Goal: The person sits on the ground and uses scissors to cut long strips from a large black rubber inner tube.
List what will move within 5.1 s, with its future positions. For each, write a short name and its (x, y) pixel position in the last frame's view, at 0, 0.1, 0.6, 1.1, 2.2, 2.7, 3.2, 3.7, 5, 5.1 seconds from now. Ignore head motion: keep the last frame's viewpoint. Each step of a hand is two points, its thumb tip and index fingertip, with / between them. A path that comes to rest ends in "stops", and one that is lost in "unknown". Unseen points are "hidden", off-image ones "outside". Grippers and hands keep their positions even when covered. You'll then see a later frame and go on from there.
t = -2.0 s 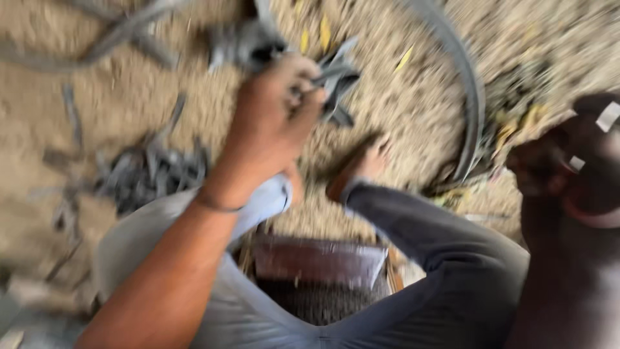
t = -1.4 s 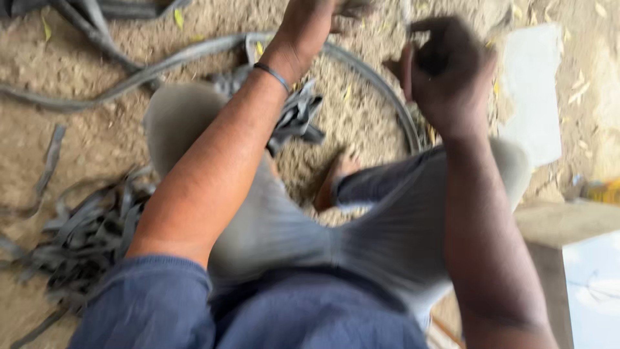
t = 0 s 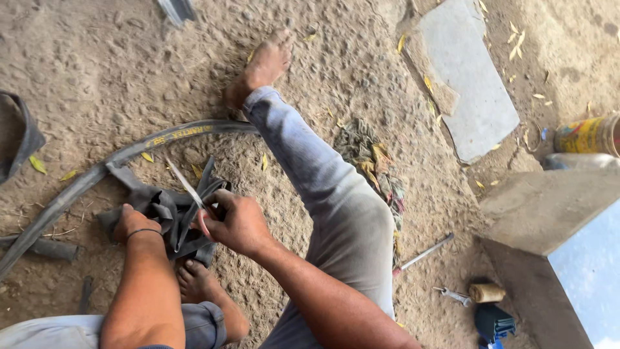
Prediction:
red-handled scissors: (199, 202) (203, 200) (205, 196) (234, 200) (218, 196) (218, 201) (216, 197) (214, 196) (213, 204) (218, 201)
wide black rubber inner tube piece: (165, 208) (163, 210) (136, 185) (141, 151) (195, 141) (197, 144) (196, 142) (193, 138) (197, 159) (202, 157)
left hand: (120, 201)/(130, 214) (123, 203)/(131, 214) (57, 131)/(59, 122) (123, 150)/(113, 124) (189, 165)/(171, 119) (184, 171)/(181, 132) (191, 172)/(166, 117) (193, 180)/(167, 121) (195, 185)/(193, 138) (196, 186)/(193, 137)
right hand: (201, 213)/(208, 208) (204, 211)/(211, 207) (207, 207)/(211, 203) (235, 221)/(226, 200) (209, 216)/(209, 198) (200, 229)/(208, 204) (200, 220)/(210, 205) (199, 219)/(219, 203) (197, 230)/(222, 206) (198, 228)/(223, 206)

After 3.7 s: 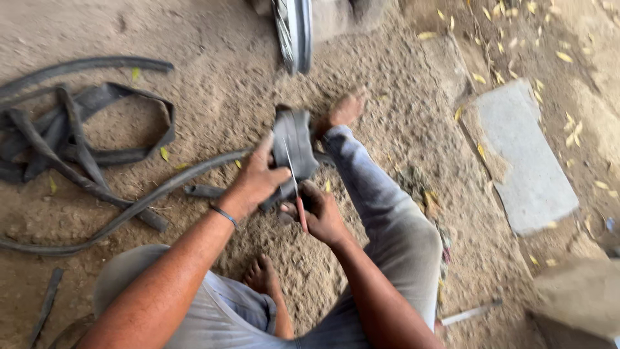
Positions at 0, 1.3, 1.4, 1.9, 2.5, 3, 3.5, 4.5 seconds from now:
wide black rubber inner tube piece: (293, 147) (294, 161) (298, 160) (294, 162) (296, 164) (298, 161) (300, 157) (290, 159)
left hand: (288, 176)/(278, 132) (290, 179)/(294, 147) (291, 180)/(294, 146) (288, 174)/(289, 132) (295, 181)/(291, 129) (291, 170)/(299, 150) (292, 178)/(297, 146) (284, 177)/(288, 146)

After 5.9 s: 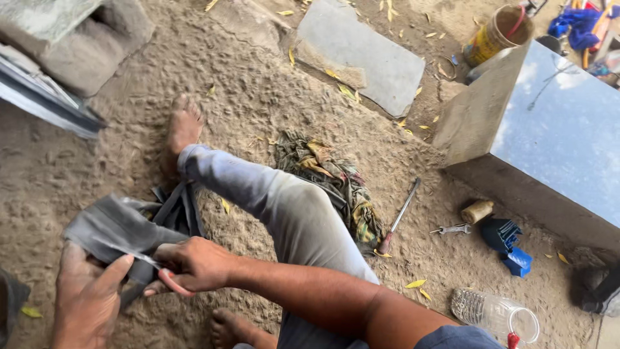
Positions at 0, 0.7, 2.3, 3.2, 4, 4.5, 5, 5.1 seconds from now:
red-handled scissors: (157, 268) (147, 263) (145, 243) (159, 259) (156, 245) (174, 250) (163, 247) (162, 248)
wide black rubber inner tube piece: (121, 236) (122, 233) hidden (110, 215) (128, 216) (129, 216) (117, 214) (123, 214)
right hand: (160, 277)/(166, 259) (157, 274)/(156, 257) (142, 257)/(144, 236) (145, 284)/(150, 256) (148, 274)/(156, 250) (162, 276)/(168, 251) (148, 273)/(159, 247) (147, 272)/(161, 245)

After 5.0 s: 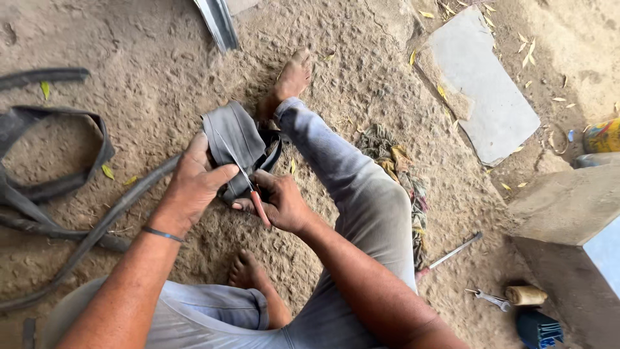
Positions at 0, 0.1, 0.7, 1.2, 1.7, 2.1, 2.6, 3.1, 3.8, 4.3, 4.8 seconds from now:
wide black rubber inner tube piece: (235, 143) (237, 146) (234, 148) (236, 153) (238, 153) (234, 145) (239, 143) (235, 147) (240, 146) (241, 155) (232, 155)
left hand: (234, 169)/(233, 137) (234, 173)/(233, 140) (231, 171)/(229, 138) (235, 178)/(232, 142) (234, 173)/(240, 147) (231, 166)/(232, 134) (235, 173)/(233, 137) (230, 169)/(230, 132) (239, 173)/(235, 141) (237, 173)/(241, 149) (237, 156)/(241, 154)

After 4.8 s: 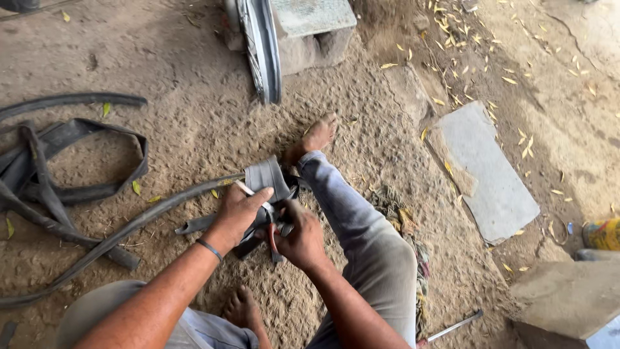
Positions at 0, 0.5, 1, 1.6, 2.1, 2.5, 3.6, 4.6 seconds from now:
red-handled scissors: (269, 218) (277, 219) (286, 217) stops
wide black rubber inner tube piece: (266, 186) (273, 187) (282, 178) (279, 179) (274, 177) (278, 180) stops
left hand: (272, 188)/(274, 186) (263, 185)/(272, 175) (274, 197)/(272, 167) (273, 199)/(274, 168) (266, 189)/(262, 150) (272, 195)/(267, 156) (273, 197)/(275, 169) (274, 196)/(267, 159)
right hand: (263, 229)/(280, 210) (262, 232)/(278, 227) (267, 230)/(280, 223) (266, 227)/(285, 229) (264, 229)/(277, 234) stops

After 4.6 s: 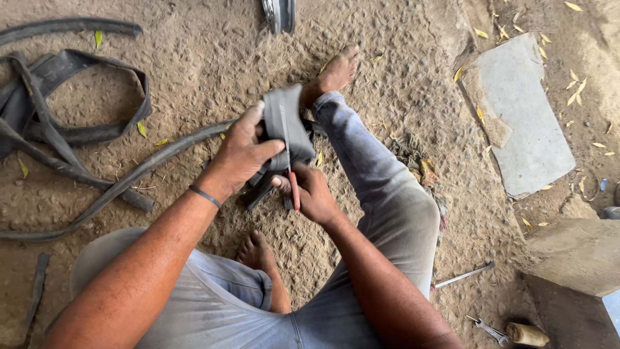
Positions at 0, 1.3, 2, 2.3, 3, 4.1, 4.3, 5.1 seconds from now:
red-handled scissors: (291, 170) (287, 171) (293, 168) (291, 171) (293, 171) (274, 175) (259, 179) (274, 182)
wide black rubber inner tube piece: (287, 131) (283, 125) (291, 125) (282, 129) (289, 120) (270, 132) (255, 130) (268, 130)
left hand: (280, 146)/(272, 103) (274, 145)/(263, 99) (279, 154)/(268, 109) (280, 143)/(282, 133) (273, 151)/(265, 100) (259, 147)/(265, 125) (254, 146)/(262, 117) (258, 149)/(262, 113)
right hand: (275, 180)/(286, 187) (271, 183)/(279, 187) (274, 181)/(278, 177) (274, 181)/(280, 184) (278, 185)/(285, 186) (267, 190)/(279, 185) (263, 190)/(263, 185) (262, 186)/(269, 180)

